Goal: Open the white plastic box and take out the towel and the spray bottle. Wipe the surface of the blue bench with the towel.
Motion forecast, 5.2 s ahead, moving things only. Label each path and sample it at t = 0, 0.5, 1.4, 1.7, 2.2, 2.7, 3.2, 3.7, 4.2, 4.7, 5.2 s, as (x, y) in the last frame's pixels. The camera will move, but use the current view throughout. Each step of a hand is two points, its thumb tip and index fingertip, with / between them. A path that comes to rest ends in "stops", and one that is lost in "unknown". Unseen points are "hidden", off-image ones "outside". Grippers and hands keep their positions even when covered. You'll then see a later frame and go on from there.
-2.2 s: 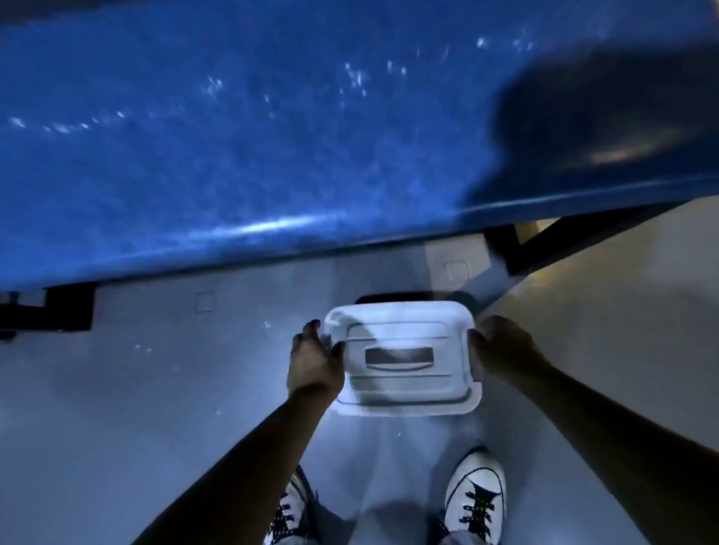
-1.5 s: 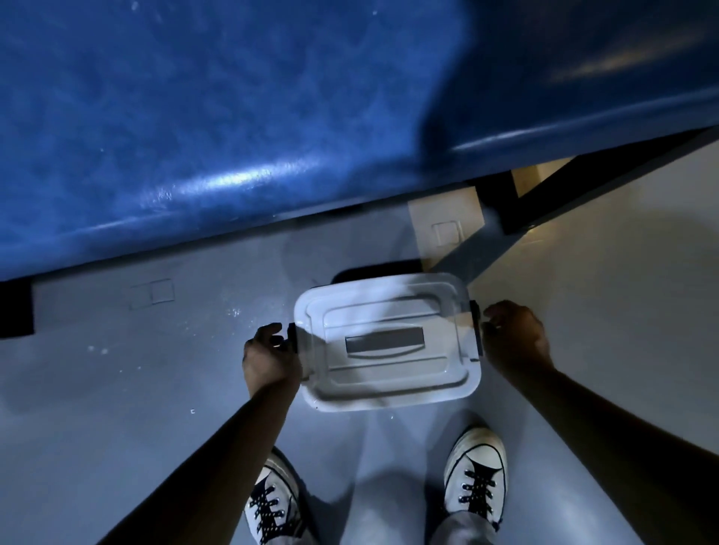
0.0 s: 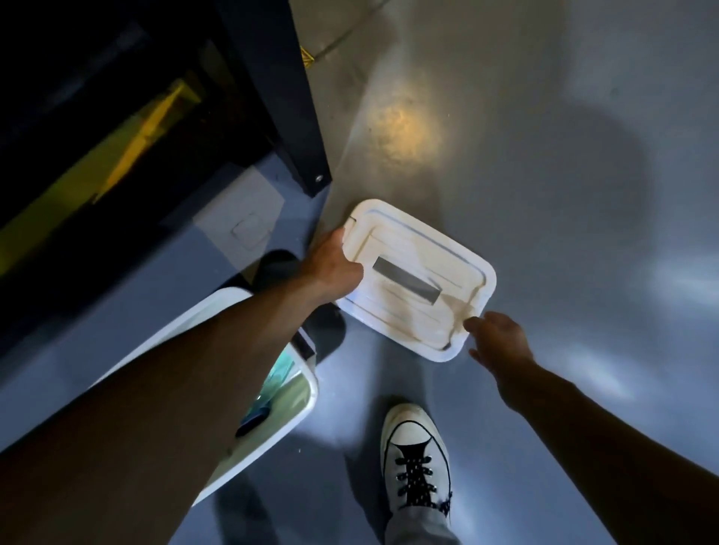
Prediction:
white plastic box lid: (413, 281) (407, 281) (407, 281) (407, 281) (407, 281) (407, 281) (407, 281) (413, 280) (414, 275) (281, 307) (216, 386)
blue-purple towel: (254, 418) (254, 418) (231, 392) (241, 395) (213, 519) (307, 478) stops
green transparent spray bottle: (274, 380) (274, 380) (267, 358) (266, 363) (279, 453) (350, 439) (371, 446) stops
left hand: (356, 263)/(344, 227) (165, 355)/(171, 348) (223, 414)/(209, 370) (229, 416)/(225, 377) outside/(155, 526) (299, 507)/(279, 482) (296, 391)/(293, 373) (363, 259)/(341, 239) (350, 256)/(336, 248) (155, 338)/(146, 334) (105, 463)/(113, 468)
right hand: (466, 325)/(465, 322) (252, 362)/(240, 346) (250, 401)/(238, 358) (238, 378)/(247, 366) (234, 544)/(245, 506) (354, 482)/(362, 472) (433, 433)/(430, 413) (465, 311)/(472, 318) (475, 316)/(476, 322) (386, 303)/(406, 283) (281, 354)/(292, 326)

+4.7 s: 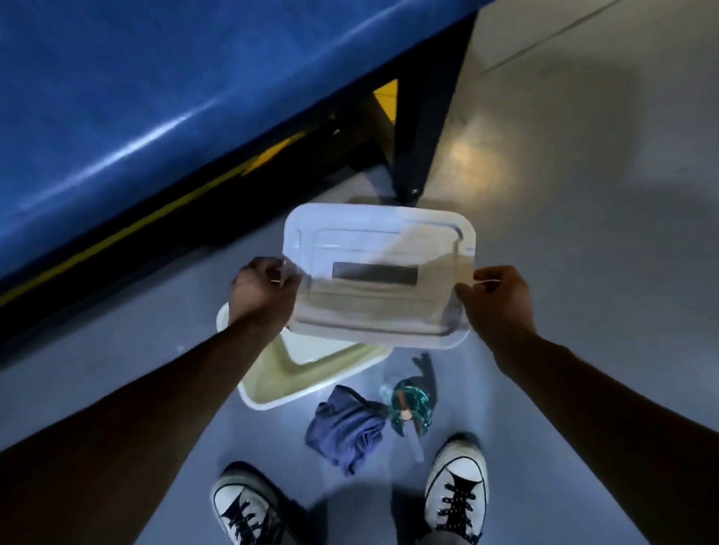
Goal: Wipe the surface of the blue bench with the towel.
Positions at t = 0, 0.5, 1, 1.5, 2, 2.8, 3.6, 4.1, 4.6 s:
white plastic box lid: (377, 274) (307, 326) (312, 326) (318, 314) (318, 314) (318, 314) hidden hidden hidden
blue-purple towel: (346, 428) (346, 428) (346, 428) (346, 428) (307, 437) outside outside outside outside
left hand: (296, 271)/(289, 268) (231, 354)/(231, 361) (243, 363)/(230, 363) (244, 384)/(231, 377) (181, 432)/(185, 428) outside outside outside outside
right hand: (460, 285)/(476, 275) (366, 311)/(377, 293) (362, 313)/(377, 295) (316, 457)/(327, 421) (306, 448)/(304, 420) outside outside outside outside

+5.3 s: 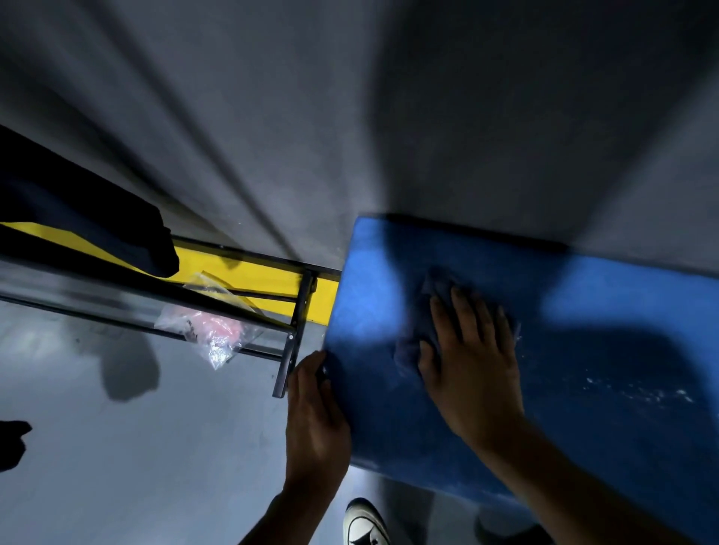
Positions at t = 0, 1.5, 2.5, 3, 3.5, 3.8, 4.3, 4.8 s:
blue-purple towel: (452, 326) (560, 343) (602, 360) (675, 328) outside outside outside outside
left hand: (321, 382)/(325, 353) (419, 378)/(417, 335) (533, 412)/(520, 357) (537, 408)/(524, 358) (605, 431)/(591, 377) (661, 442)/(634, 380) (650, 436)/(632, 381) (686, 449)/(653, 388)
right hand: (427, 346)/(442, 303) (525, 377)/(522, 334) (612, 400)/(582, 348) (638, 357)/(646, 308) outside/(698, 501) outside/(718, 477) outside outside

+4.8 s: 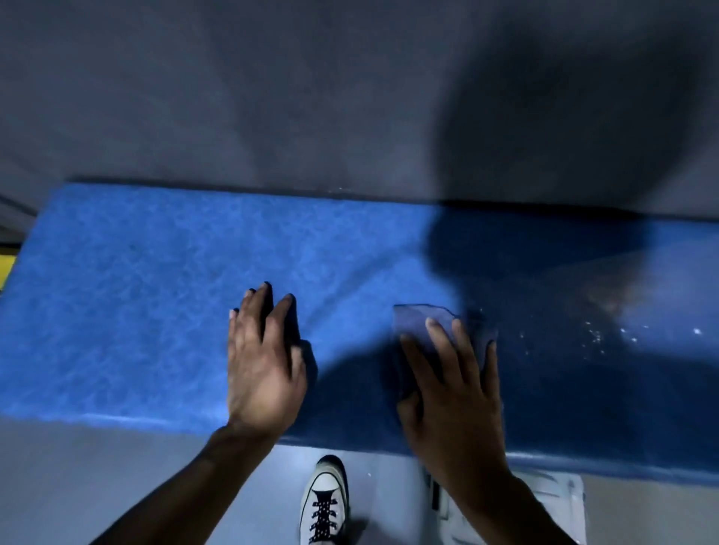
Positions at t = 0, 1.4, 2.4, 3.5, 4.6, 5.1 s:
blue-purple towel: (443, 346) (518, 343) (577, 243) (676, 345) outside outside
left hand: (292, 346)/(284, 300) (383, 349)/(364, 306) (490, 362)/(479, 316) (620, 383)/(606, 333) outside/(710, 337) outside/(713, 335)
right hand: (415, 395)/(408, 339) (498, 388)/(486, 339) (568, 284)/(548, 237) (683, 395)/(641, 337) outside outside

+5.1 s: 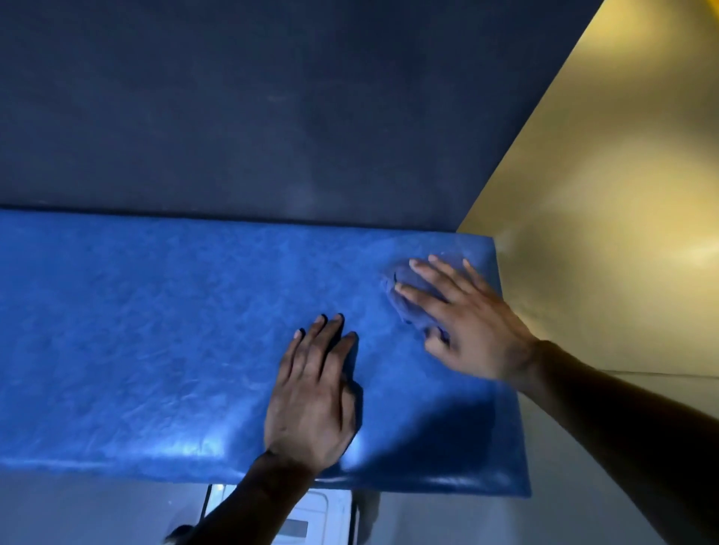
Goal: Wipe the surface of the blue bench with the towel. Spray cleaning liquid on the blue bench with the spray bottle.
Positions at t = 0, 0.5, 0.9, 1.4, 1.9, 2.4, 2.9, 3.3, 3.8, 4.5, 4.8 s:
blue-purple towel: (427, 294) (469, 273) (484, 390) (516, 491) outside outside outside stops
left hand: (343, 380)/(348, 337) (346, 379)/(346, 338) (348, 382)/(345, 340) (345, 416)/(350, 381) outside outside outside outside outside unknown
right hand: (435, 332)/(406, 287) (440, 295)/(470, 259) (462, 428)/(493, 380) (503, 532)/(514, 494) outside outside outside outside outside unknown

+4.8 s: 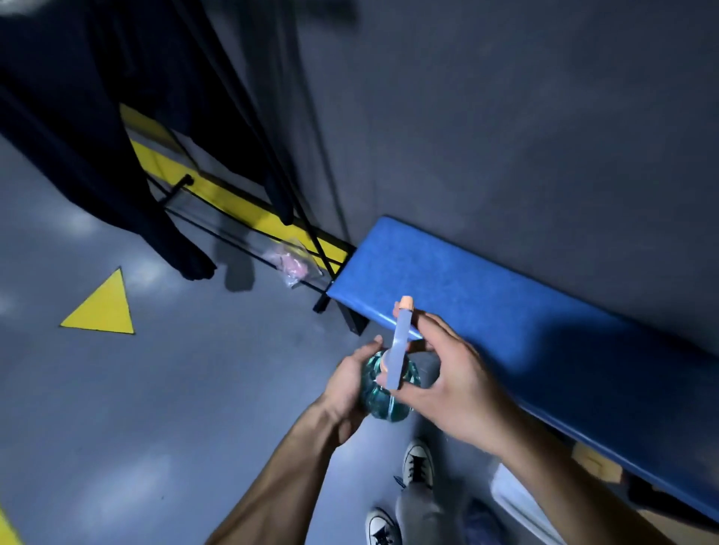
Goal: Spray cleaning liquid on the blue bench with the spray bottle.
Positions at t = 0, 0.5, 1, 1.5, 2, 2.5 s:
green transparent spray bottle: (391, 380) (363, 349) (355, 356) (361, 375) (372, 408) (402, 427)
left hand: (384, 349)/(410, 369) (346, 309)/(366, 325) (336, 314)/(353, 329) (345, 330)/(357, 349) (359, 362)/(376, 388) (392, 382)/(410, 407)
right hand: (382, 382)/(392, 316) (347, 276)/(353, 283) (347, 287)/(347, 293) (358, 304)/(359, 307) (377, 338)/(377, 342) (416, 347)/(414, 356)

